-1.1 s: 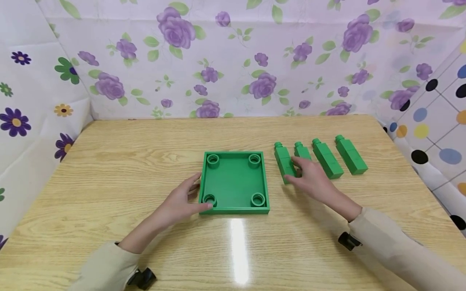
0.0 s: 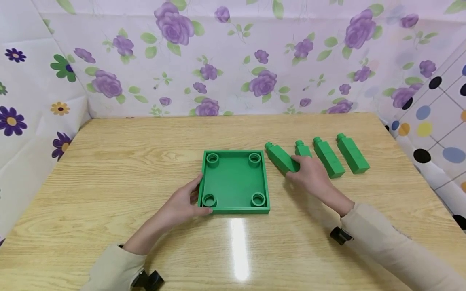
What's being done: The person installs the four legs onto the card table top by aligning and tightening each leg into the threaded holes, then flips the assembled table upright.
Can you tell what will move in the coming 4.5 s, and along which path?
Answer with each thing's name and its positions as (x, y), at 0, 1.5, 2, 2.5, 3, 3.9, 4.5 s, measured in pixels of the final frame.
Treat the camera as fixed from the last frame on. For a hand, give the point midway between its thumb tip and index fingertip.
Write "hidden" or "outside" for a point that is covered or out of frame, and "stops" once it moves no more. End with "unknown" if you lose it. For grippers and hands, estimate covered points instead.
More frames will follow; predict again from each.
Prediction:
green table leg: (281, 159) (247, 126) (221, 133) (211, 142) (210, 144) stops
right hand: (287, 163) (256, 112) (218, 119) (204, 129) (206, 129) (205, 138) (202, 131)

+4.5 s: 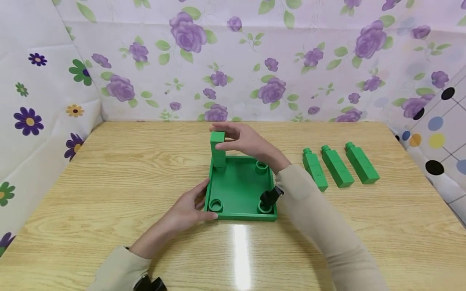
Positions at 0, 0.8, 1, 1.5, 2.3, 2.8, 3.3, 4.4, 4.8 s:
right hand: (212, 135) (212, 138) (212, 143) (215, 145) (213, 140) (213, 140) (213, 142) stops

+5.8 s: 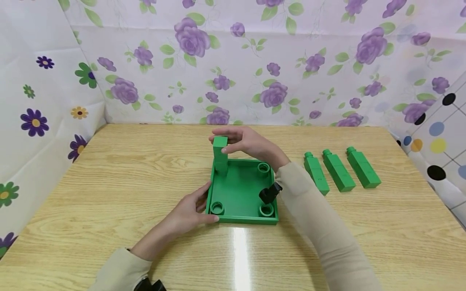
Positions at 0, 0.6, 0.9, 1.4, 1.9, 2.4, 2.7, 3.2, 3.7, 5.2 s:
right hand: (214, 141) (214, 144) (214, 145) (213, 145) (213, 144) (215, 144) (215, 144) (215, 143) (216, 144) (313, 177)

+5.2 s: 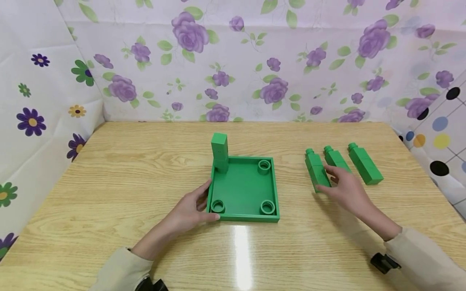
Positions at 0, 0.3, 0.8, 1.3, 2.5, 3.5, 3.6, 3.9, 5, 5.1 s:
green table leg: (317, 170) (317, 169) (313, 170) (312, 170) (303, 135) (278, 143) (276, 144) (269, 147) (267, 151) (267, 152)
right hand: (314, 175) (315, 177) (315, 179) (313, 179) (311, 142) (276, 128) (273, 129) (265, 133) (263, 140) (263, 141)

